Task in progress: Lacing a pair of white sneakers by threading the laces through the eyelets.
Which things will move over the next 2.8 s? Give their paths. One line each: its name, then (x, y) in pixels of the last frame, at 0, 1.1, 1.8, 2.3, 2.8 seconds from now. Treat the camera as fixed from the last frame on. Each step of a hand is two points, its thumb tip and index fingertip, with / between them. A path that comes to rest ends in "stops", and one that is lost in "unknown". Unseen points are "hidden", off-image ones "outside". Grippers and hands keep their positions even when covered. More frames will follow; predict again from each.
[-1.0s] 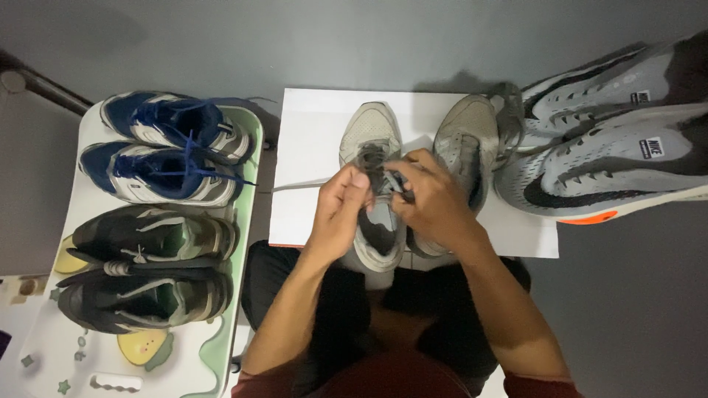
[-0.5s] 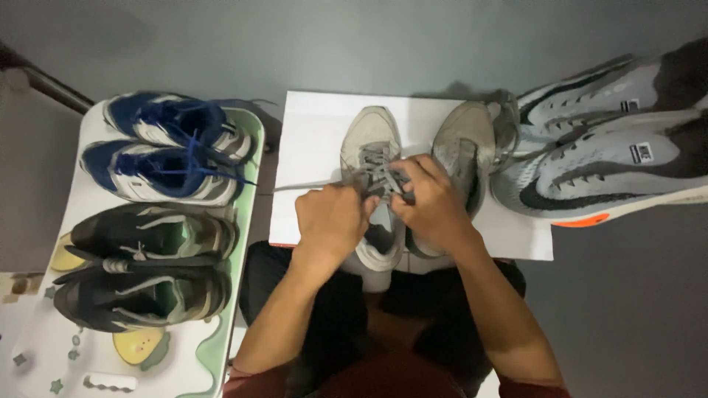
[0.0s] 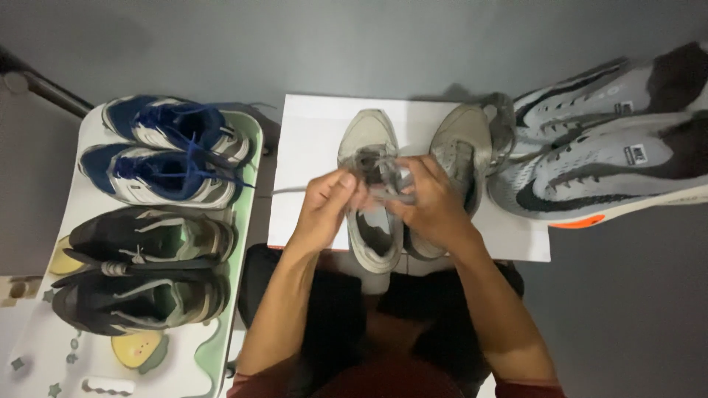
grey shoelace: (378, 188) (370, 172) (344, 181) (339, 176) (346, 147)
left hand: (354, 179)/(362, 202) (386, 168)/(388, 159) (329, 176)/(329, 180) (318, 177)/(323, 179) (256, 207)/(262, 215)
right hand: (391, 202)/(395, 167) (381, 192)/(379, 197) (332, 225)/(324, 225) (327, 253)/(321, 242) (421, 95)/(413, 101)

